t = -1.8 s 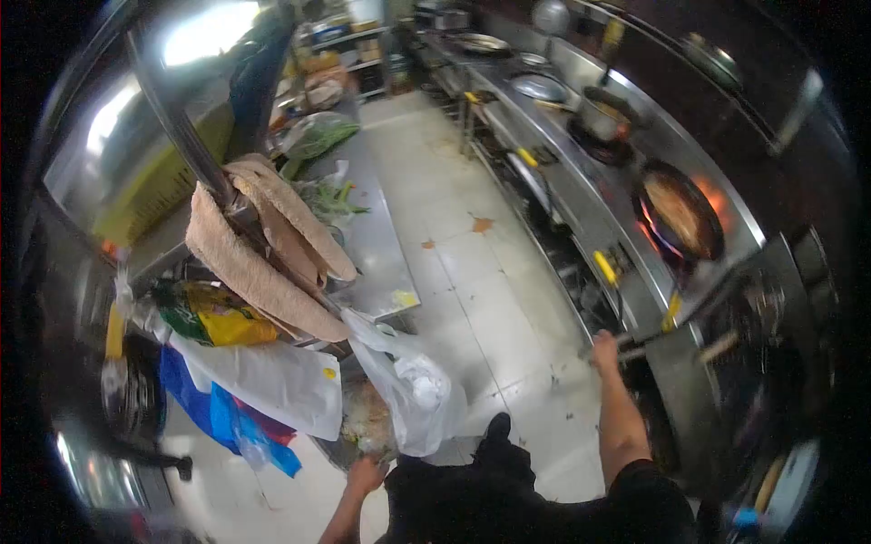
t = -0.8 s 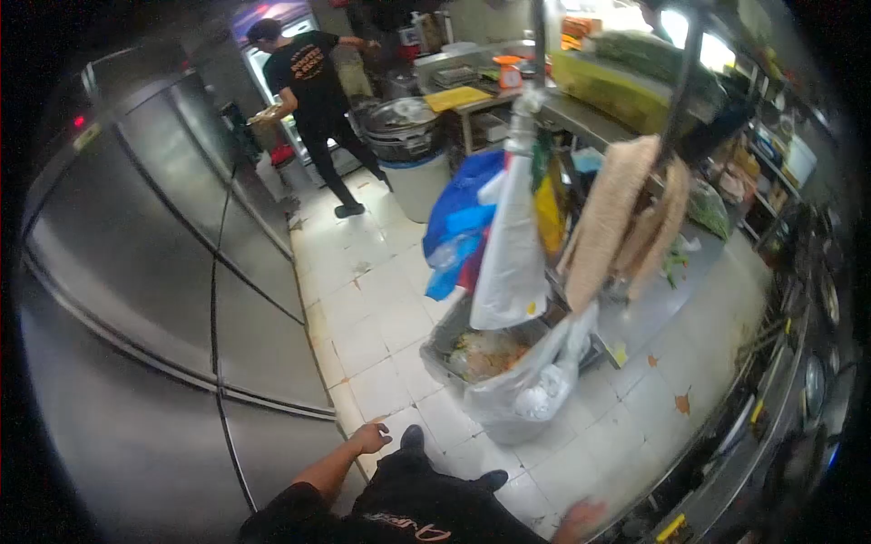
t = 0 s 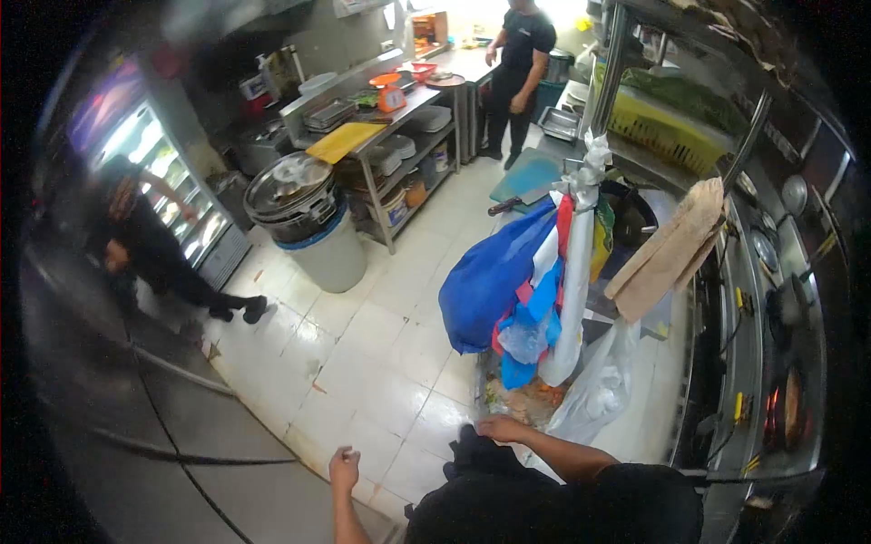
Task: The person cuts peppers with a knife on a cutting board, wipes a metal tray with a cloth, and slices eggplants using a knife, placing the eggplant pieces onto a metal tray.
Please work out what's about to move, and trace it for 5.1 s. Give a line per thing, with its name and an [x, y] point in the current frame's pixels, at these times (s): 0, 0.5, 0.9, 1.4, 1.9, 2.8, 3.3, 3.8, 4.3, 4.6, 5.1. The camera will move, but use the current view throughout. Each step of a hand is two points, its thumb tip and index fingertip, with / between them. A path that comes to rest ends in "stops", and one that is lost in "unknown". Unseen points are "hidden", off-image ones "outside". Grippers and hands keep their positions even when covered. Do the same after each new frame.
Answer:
large kitchen knife: [524, 199] [524, 199] [524, 199] [524, 199] [541, 197] [511, 165] [530, 181] [518, 175] [536, 192] [542, 194] [522, 174]
long purple eggplant: hidden hidden [589, 178] [589, 178] [589, 178] [582, 163] [554, 161] [554, 162] [553, 164] [548, 160] [545, 168]
left hand: [359, 456]/[352, 451] [327, 436]/[325, 429] [320, 335]/[320, 330] [399, 204]/[400, 204] [487, 148]/[493, 147] [575, 157]/[587, 161] [545, 159]/[555, 162] stops
right hand: [477, 433]/[477, 427] [360, 303]/[359, 298] [399, 216]/[405, 212] [497, 168]/[509, 171] [507, 193]/[525, 189] [489, 160]/[498, 162] [499, 164]/[503, 169] [490, 156]/[492, 162] [503, 174]/[506, 182] [510, 175]/[511, 178] [495, 156]/[497, 161]

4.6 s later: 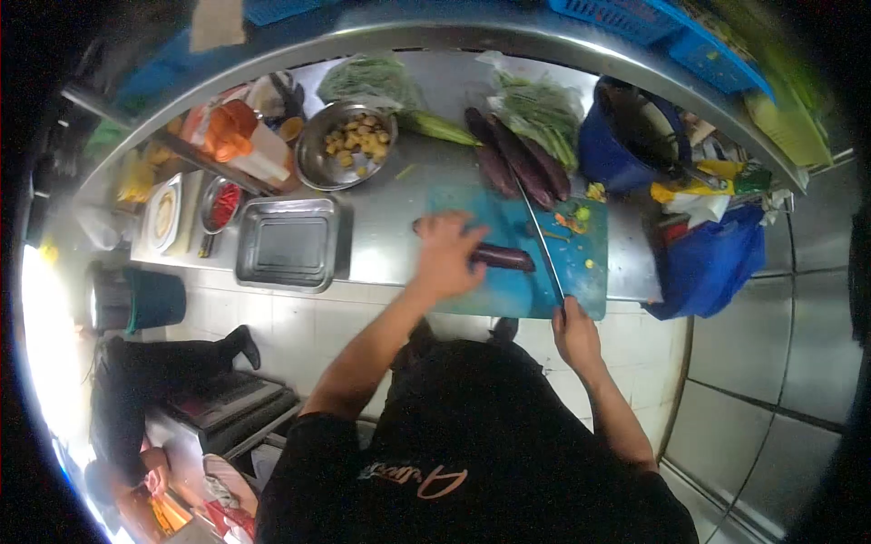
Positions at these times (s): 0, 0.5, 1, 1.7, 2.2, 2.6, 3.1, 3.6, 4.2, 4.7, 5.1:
large kitchen knife: [543, 249] [529, 294] [519, 248] [497, 277] [479, 255] [524, 259] [520, 271] [506, 275] [490, 258] [487, 266] [489, 283]
long purple eggplant: [474, 249] [493, 251] [475, 255] [479, 258] [476, 260] [482, 257] [481, 249] [482, 249] [473, 250] [474, 241] [475, 242]
left hand: [474, 263]/[481, 232] [468, 258]/[478, 231] [468, 273]/[474, 258] [473, 269]/[479, 249] [472, 273]/[480, 255] [468, 262]/[473, 244] [465, 259]/[475, 238] [471, 259]/[480, 240] [469, 263]/[470, 244] [464, 262]/[463, 244] [461, 263]/[457, 247]
right hand: [554, 312]/[564, 309] [556, 351]/[566, 343] [535, 298]/[543, 295] [534, 326]/[538, 317] [508, 299]/[513, 288] [540, 308]/[548, 304] [544, 324]/[552, 318] [534, 326]/[538, 316] [519, 317]/[522, 303] [518, 318]/[521, 308] [520, 333]/[526, 322]

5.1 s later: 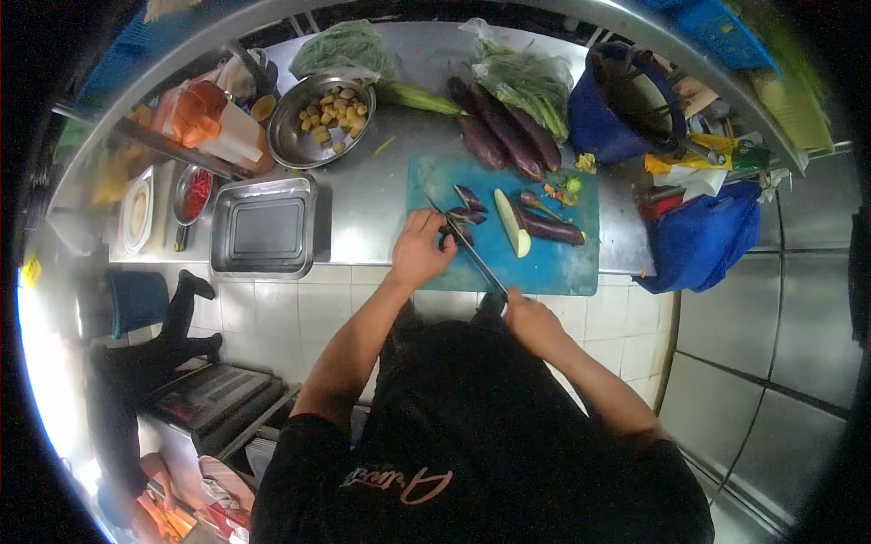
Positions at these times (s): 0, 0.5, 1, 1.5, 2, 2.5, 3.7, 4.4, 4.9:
large kitchen knife: [476, 258] [519, 221] [528, 231] [490, 240] [546, 226] [560, 235] [506, 253] [485, 245] [477, 244]
long purple eggplant: [461, 216] [469, 208] [494, 221] [433, 216] [255, 204] [261, 216] stops
lengthwise eggplant half: [512, 223] [512, 223] [512, 223] [512, 223] [512, 223] [516, 234] [472, 249] [475, 245] [472, 239]
left hand: [447, 239]/[442, 222] [483, 234]/[484, 209] [503, 242]/[501, 222] [425, 201]/[435, 186] [267, 199]/[248, 190] [497, 229]/[509, 212] [463, 259]/[462, 241] stops
right hand: [512, 310]/[518, 299] [539, 285]/[547, 282] [544, 296]/[549, 294] [517, 295]/[508, 289] [555, 280]/[549, 279] [564, 292]/[561, 292] [535, 311]/[542, 303] [523, 298]/[526, 289] [515, 299]/[518, 290]

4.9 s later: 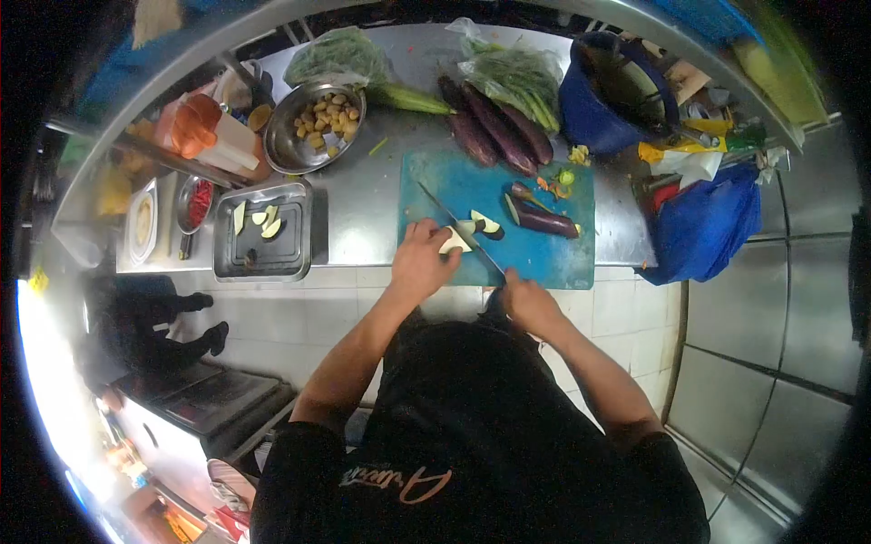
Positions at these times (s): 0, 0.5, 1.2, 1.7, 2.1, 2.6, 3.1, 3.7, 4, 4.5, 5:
large kitchen knife: [471, 241] [471, 255] [473, 265] [522, 225] [519, 252] [455, 265] [452, 236] [528, 250] [511, 238] [494, 250] [482, 241]
purple eggplant section: [543, 219] [543, 219] [543, 219] [543, 219] [543, 219] [543, 219] [543, 219] [471, 201] [462, 211] stops
lengthwise eggplant half: [464, 235] [461, 233] [459, 230] [479, 227] [460, 209] [412, 191] [267, 248] hidden hidden hidden hidden
left hand: [455, 251]/[449, 234] [448, 252]/[445, 236] [440, 252]/[441, 238] [484, 242]/[483, 214] [462, 225]/[460, 203] [416, 199]/[406, 181] [325, 182]/[305, 165] [479, 202]/[473, 182] [447, 225]/[457, 202] [456, 232]/[464, 210] [457, 231]/[465, 210]
right hand: [511, 294]/[514, 285] [510, 305]/[513, 293] [517, 313]/[520, 302] [542, 285]/[548, 281] [535, 304]/[536, 303] [477, 297]/[474, 297] [480, 279]/[479, 273] [536, 293]/[540, 293] [530, 292]/[536, 290] [524, 309]/[531, 300] [508, 297]/[517, 291]

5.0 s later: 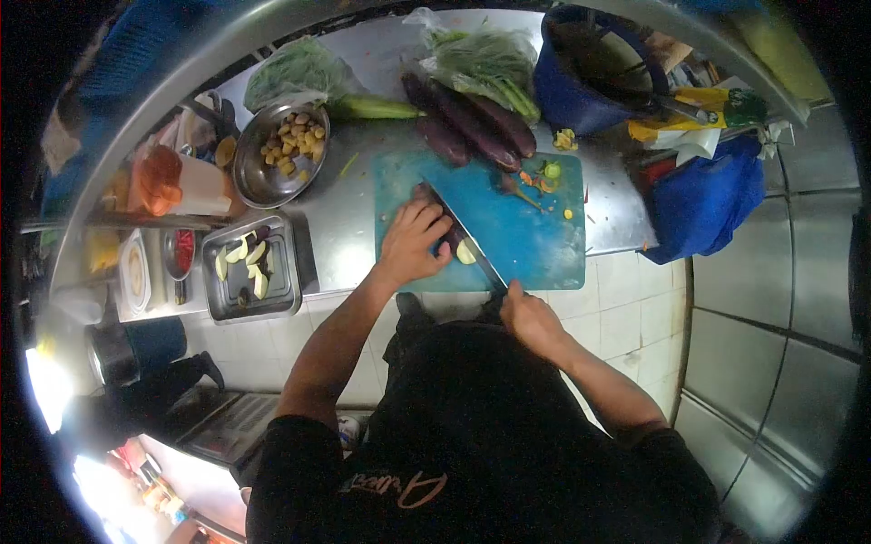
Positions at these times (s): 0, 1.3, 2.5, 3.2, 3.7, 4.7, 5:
large kitchen knife: [472, 248] [486, 265] [461, 263] [443, 255] [511, 226] [486, 225] [476, 243]
purple eggplant section: [448, 228] [447, 239] [443, 228] [442, 228] [445, 229] [424, 216] [443, 222]
left hand: [444, 244]/[448, 221] [440, 251]/[438, 233] [421, 258]/[422, 240] [416, 259]/[415, 244] [456, 244]/[456, 220] [432, 229]/[422, 196] [432, 217]/[436, 202]
right hand: [505, 303]/[514, 295] [527, 320]/[534, 312] [506, 313]/[509, 302] [490, 300]/[492, 287] [536, 292]/[539, 281] [530, 295]/[535, 288] [512, 303]/[511, 308]

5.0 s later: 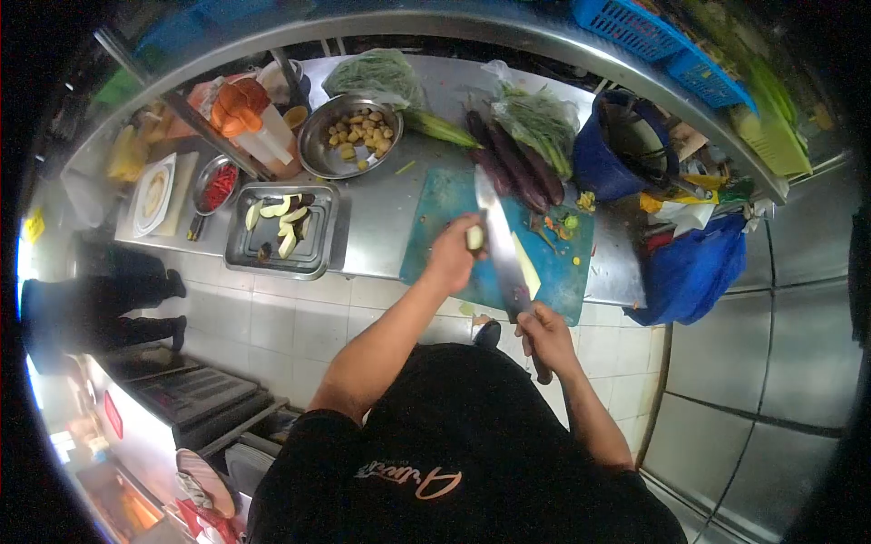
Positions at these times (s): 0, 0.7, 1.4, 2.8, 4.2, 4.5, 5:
large kitchen knife: [504, 258] [484, 292] [526, 238] [485, 254] [480, 257] [487, 287] [522, 267]
purple eggplant section: [476, 238] [458, 227] [292, 225] stops
lengthwise eggplant half: [527, 268] [527, 268] [527, 268] [467, 249] [461, 256] [467, 253] [469, 245]
left hand: [476, 224]/[479, 216] [458, 254]/[458, 218] [415, 245]/[418, 212] [455, 259]/[469, 241] [449, 269]/[451, 252] [447, 267]/[451, 253] [462, 268]/[460, 221]
right hand: [523, 316]/[520, 321] [507, 333]/[500, 332] [539, 299]/[538, 305] [517, 311]/[520, 301] [511, 309]/[515, 301] [525, 338]/[528, 331] [535, 320]/[540, 316]

